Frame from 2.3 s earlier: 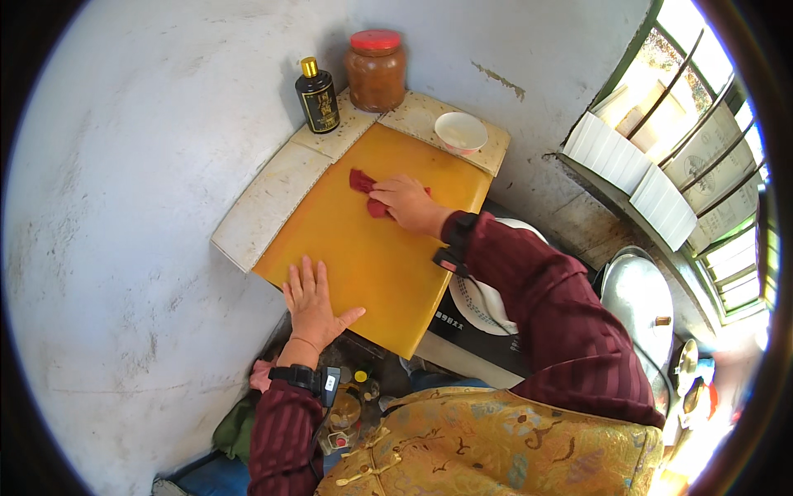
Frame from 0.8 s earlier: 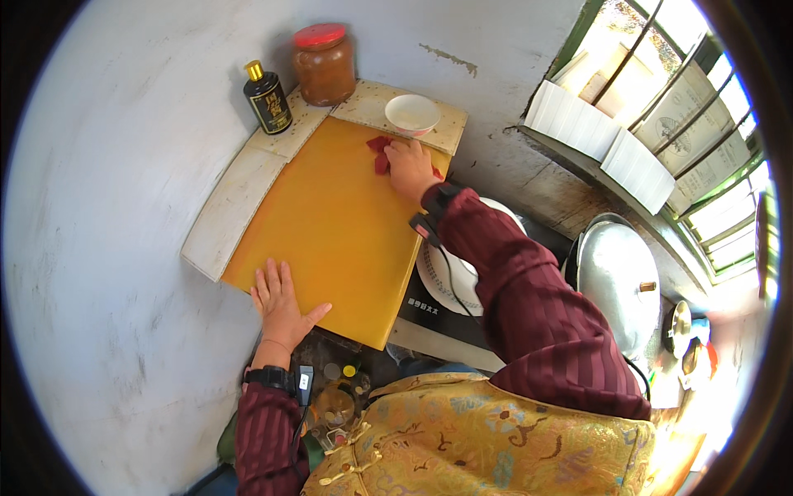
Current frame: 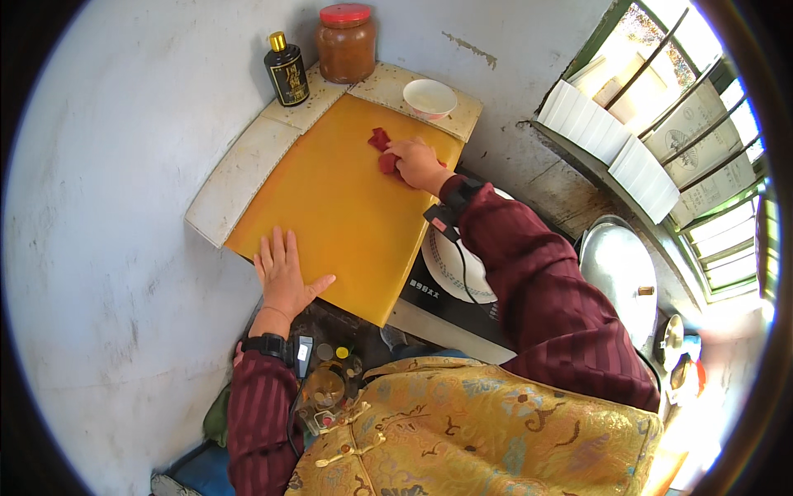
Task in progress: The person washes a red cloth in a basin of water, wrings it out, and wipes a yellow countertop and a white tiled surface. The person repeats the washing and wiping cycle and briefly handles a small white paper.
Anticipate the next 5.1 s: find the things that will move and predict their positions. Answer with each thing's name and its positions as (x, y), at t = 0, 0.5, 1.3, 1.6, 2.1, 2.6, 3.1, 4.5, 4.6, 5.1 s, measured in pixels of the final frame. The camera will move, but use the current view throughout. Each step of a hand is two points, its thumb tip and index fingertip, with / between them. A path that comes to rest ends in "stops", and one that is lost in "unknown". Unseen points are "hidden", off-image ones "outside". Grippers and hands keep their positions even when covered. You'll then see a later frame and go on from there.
red cloth: (389, 157) (424, 165) (398, 156) (382, 141) (330, 152) (332, 117) (286, 175) (376, 187) (365, 187) (399, 149)
right hand: (403, 161)/(391, 150) (431, 160)/(422, 139) (414, 163)/(407, 153) (391, 160)/(384, 150) (343, 160)/(336, 148) (342, 132)/(338, 125) (302, 186)/(296, 183) (403, 190)/(392, 166) (388, 205)/(365, 187) (404, 164)/(404, 145)

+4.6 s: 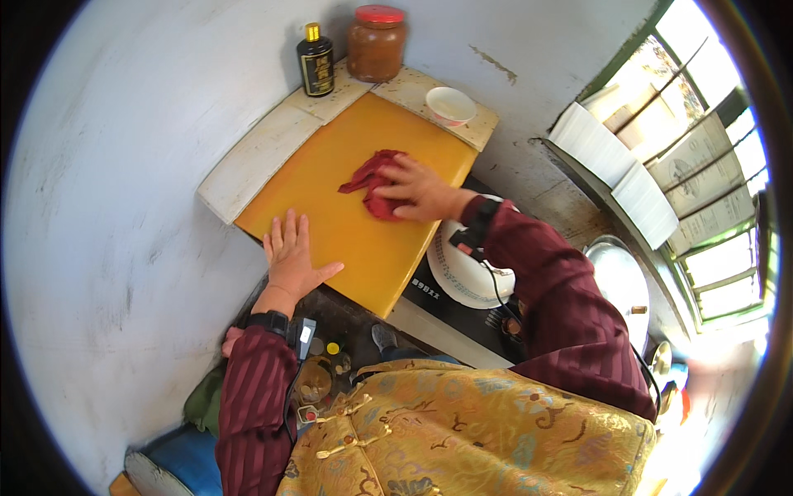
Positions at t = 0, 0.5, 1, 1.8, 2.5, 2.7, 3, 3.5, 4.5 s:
red cloth: (380, 182) (415, 151) (366, 106) (358, 104) (439, 146) (440, 147) (440, 146) (440, 157) (419, 210)
right hand: (400, 203)/(380, 183) (419, 166)/(421, 148) (371, 118)/(372, 109) (364, 117)/(364, 110) (447, 158)/(445, 146) (442, 168)/(440, 154) (444, 162)/(444, 148) (437, 172)/(451, 157) (415, 232)/(418, 217)

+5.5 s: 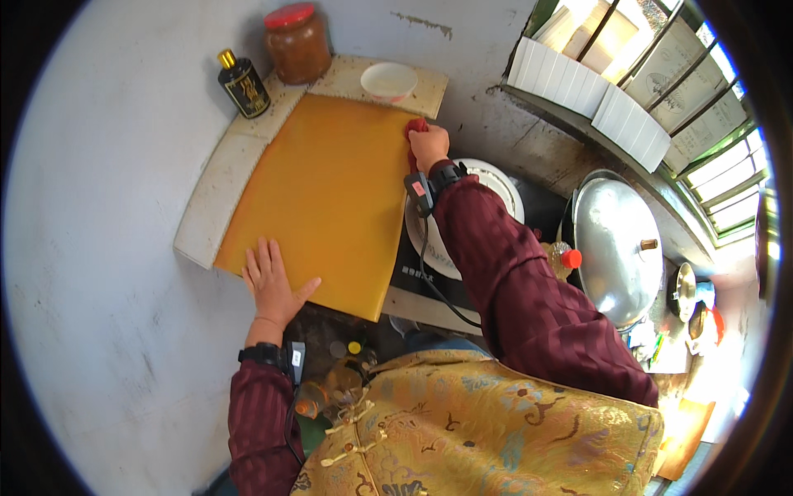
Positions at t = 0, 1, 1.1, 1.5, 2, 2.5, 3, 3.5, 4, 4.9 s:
red cloth: (415, 136) (359, 162) (355, 145) (326, 113) (314, 133) (268, 191) (355, 115) (340, 109) (386, 120) (323, 117)
right hand: (412, 132)/(411, 135) (357, 154)/(350, 139) (358, 167)/(354, 142) (327, 134)/(326, 116) (317, 147)/(315, 130) (283, 196)/(278, 184) (360, 128)/(367, 118) (337, 126)/(343, 118) (393, 132)/(395, 125) (332, 132)/(325, 115)

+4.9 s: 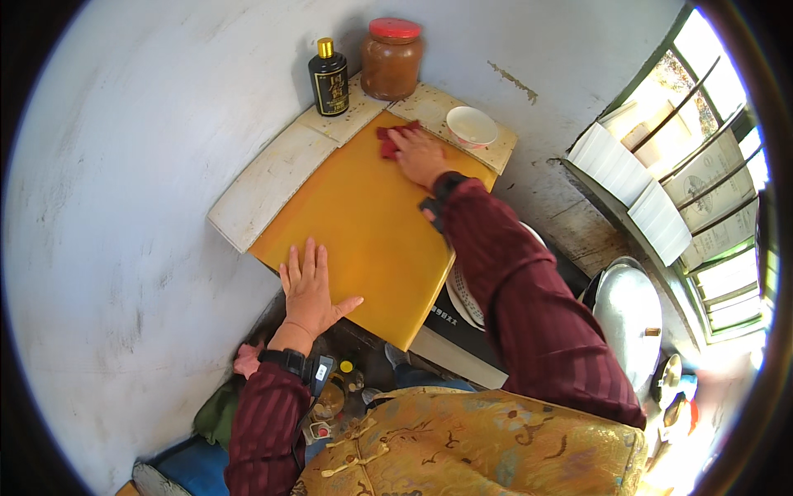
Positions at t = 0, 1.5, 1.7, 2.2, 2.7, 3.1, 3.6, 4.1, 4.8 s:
red cloth: (394, 139) (447, 167) (402, 243) (335, 248) (283, 278) (368, 241) (375, 299) (365, 310) (291, 267)
right hand: (399, 156)/(396, 138) (451, 189)/(446, 176) (424, 253)/(412, 244) (357, 255)/(339, 246) (304, 284)/(288, 275) (367, 214)/(345, 221) (404, 319)/(377, 309) (391, 326)/(367, 320) (308, 274)/(288, 266)

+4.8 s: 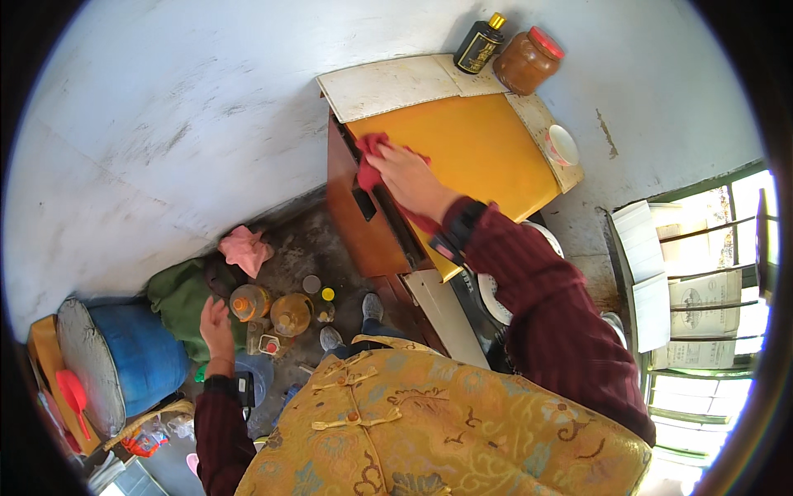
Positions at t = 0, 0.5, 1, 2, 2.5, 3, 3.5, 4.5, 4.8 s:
red cloth: (374, 161) (372, 152) (431, 225) (399, 153) (440, 190) (329, 366) (305, 436) outside (273, 495)
left hand: (224, 315)/(213, 295) (223, 368)/(213, 352) (238, 374)/(234, 364) (333, 488)/(326, 487) (368, 495)/(362, 495) outside outside outside outside
right hand: (386, 176)/(372, 159) (384, 165)/(374, 147) (444, 247)/(429, 225) (408, 159)/(396, 139) (426, 174)/(419, 162) (316, 360)/(307, 352) (289, 432)/(287, 433) outside outside/(272, 493)

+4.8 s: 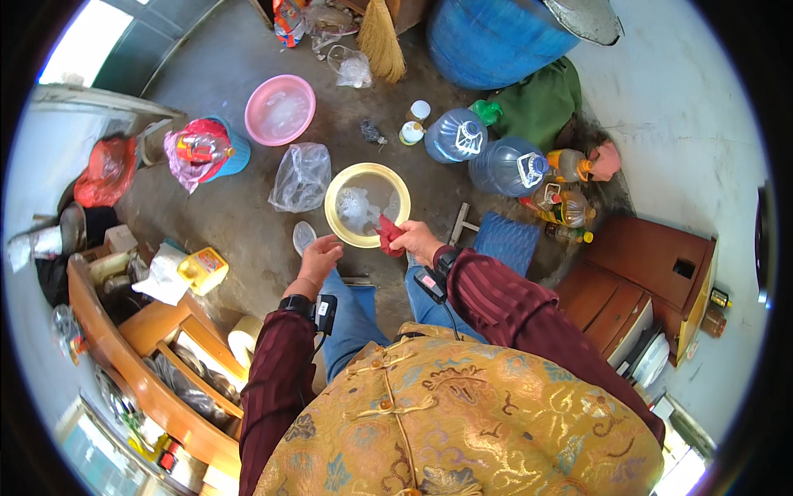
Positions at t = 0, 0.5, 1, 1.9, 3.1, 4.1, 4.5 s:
red cloth: (390, 236) (369, 204) (361, 200) (358, 210) (366, 206) (377, 211) (375, 206)
left hand: (338, 248)/(336, 237) (338, 219)/(338, 217) (356, 195)/(363, 199) (353, 198)/(360, 198) (362, 198)/(368, 197) (368, 206)/(368, 206) (366, 190)/(372, 191)
right hand: (389, 244)/(389, 234) (379, 226)/(376, 223) (354, 203)/(363, 203) (357, 202)/(361, 203) (368, 192)/(371, 195) (388, 196)/(394, 190) (373, 195)/(368, 196)

